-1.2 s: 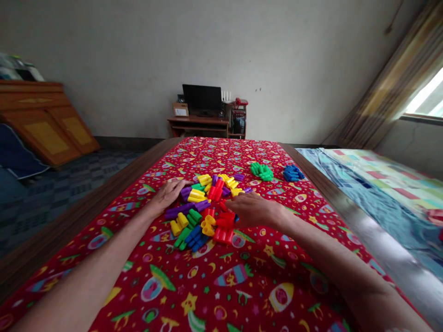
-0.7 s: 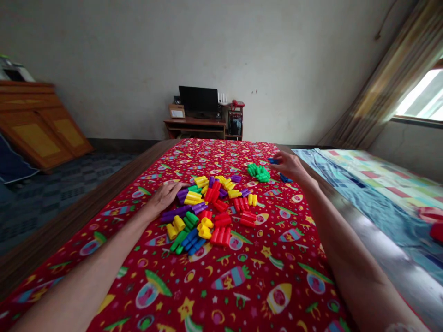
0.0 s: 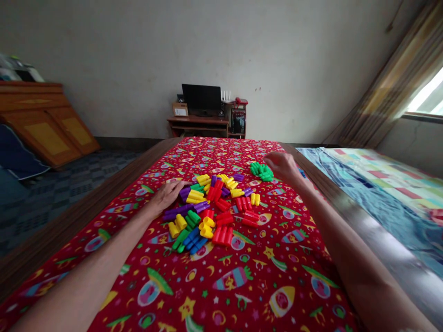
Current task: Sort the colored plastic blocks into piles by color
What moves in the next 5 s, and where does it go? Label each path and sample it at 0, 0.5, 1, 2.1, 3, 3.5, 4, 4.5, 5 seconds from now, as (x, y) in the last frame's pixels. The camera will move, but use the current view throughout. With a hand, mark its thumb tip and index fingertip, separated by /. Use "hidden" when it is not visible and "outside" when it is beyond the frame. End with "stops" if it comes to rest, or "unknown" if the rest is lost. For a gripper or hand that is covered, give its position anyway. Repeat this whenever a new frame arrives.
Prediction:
wide blue plastic block: (195, 242) (238, 194) (272, 155) (284, 176) hidden hidden hidden hidden hidden
green plastic block: (193, 219) (193, 219) (193, 219) hidden (257, 168) hidden hidden hidden hidden
yellow plastic block: (204, 180) (204, 180) (204, 180) (204, 180) (204, 180) (208, 172) (225, 173) hidden hidden
green plastic block: (197, 188) (197, 188) (197, 188) (197, 188) (197, 188) (202, 183) (201, 181) (225, 172) (257, 170)
left hand: (184, 183)/(192, 187) (185, 183)/(192, 187) (185, 182)/(192, 187) (184, 184)/(192, 187) (200, 186)/(199, 188) (200, 180)/(197, 184) (199, 177)/(199, 181) (201, 176)/(199, 176) (188, 179)/(190, 171)
right hand: (266, 162)/(263, 166) (189, 254)/(189, 249) (267, 158)/(264, 148) (190, 229)/(181, 225) (263, 163)/(258, 163) (220, 171)/(214, 168) (219, 178)/(218, 175) (229, 169)/(231, 177) (263, 163)/(263, 167)

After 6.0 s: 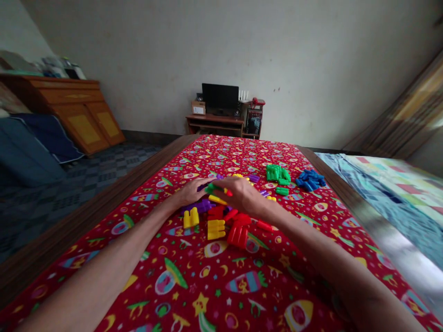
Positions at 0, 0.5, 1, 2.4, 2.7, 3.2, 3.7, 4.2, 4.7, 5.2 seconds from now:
long green plastic block: (210, 188) (272, 168) (270, 168) hidden hidden hidden hidden hidden hidden hidden
small yellow plastic block: (272, 199) (272, 199) (272, 199) (272, 199) (266, 214) (283, 197) (337, 203) (337, 203) (337, 203) hidden
yellow plastic block: (249, 209) (249, 209) (249, 209) (249, 209) (249, 209) (249, 209) (249, 209) (242, 213) (265, 196) (326, 203)
right hand: (216, 193)/(216, 194) (279, 170)/(277, 168) (245, 173)/(243, 175) (256, 190)/(251, 183) (259, 205)/(253, 193) (279, 200)/(278, 198) (325, 187)/(322, 190) (244, 226)/(236, 209) (265, 200)/(262, 199) (324, 194)/(332, 201)

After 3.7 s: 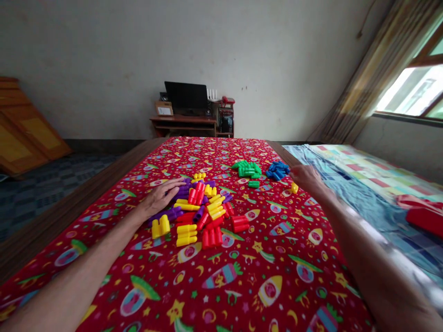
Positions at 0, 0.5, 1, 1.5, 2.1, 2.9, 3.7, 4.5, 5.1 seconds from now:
yellow plastic block: (216, 210) (211, 212) (233, 192) (289, 190) (289, 190) hidden hidden hidden hidden
yellow plastic block: (216, 199) (216, 199) (216, 199) (216, 199) (216, 199) (236, 190) (289, 192) stops
purple plastic block: (227, 198) (227, 198) (227, 198) (227, 198) (227, 198) (227, 198) (227, 198) (246, 194) hidden
right hand: (288, 175)/(287, 179) (216, 224)/(207, 209) (234, 195)/(233, 195) (288, 182)/(295, 186) (217, 205)/(210, 198) (237, 191)/(238, 192) (277, 178)/(277, 181) (244, 198)/(243, 195) (229, 186)/(228, 189)

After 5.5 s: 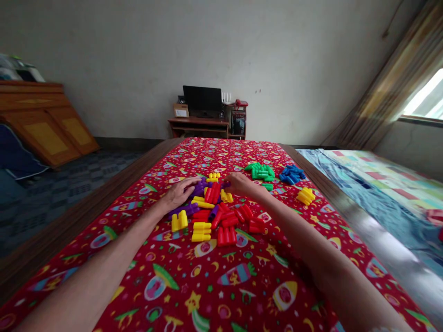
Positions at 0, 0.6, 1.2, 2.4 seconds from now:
purple plastic block: (226, 184) (261, 198) (261, 198) hidden
right hand: (227, 188)/(226, 186) (272, 185)/(269, 185) (265, 166)/(264, 163) (268, 196)/(263, 195)

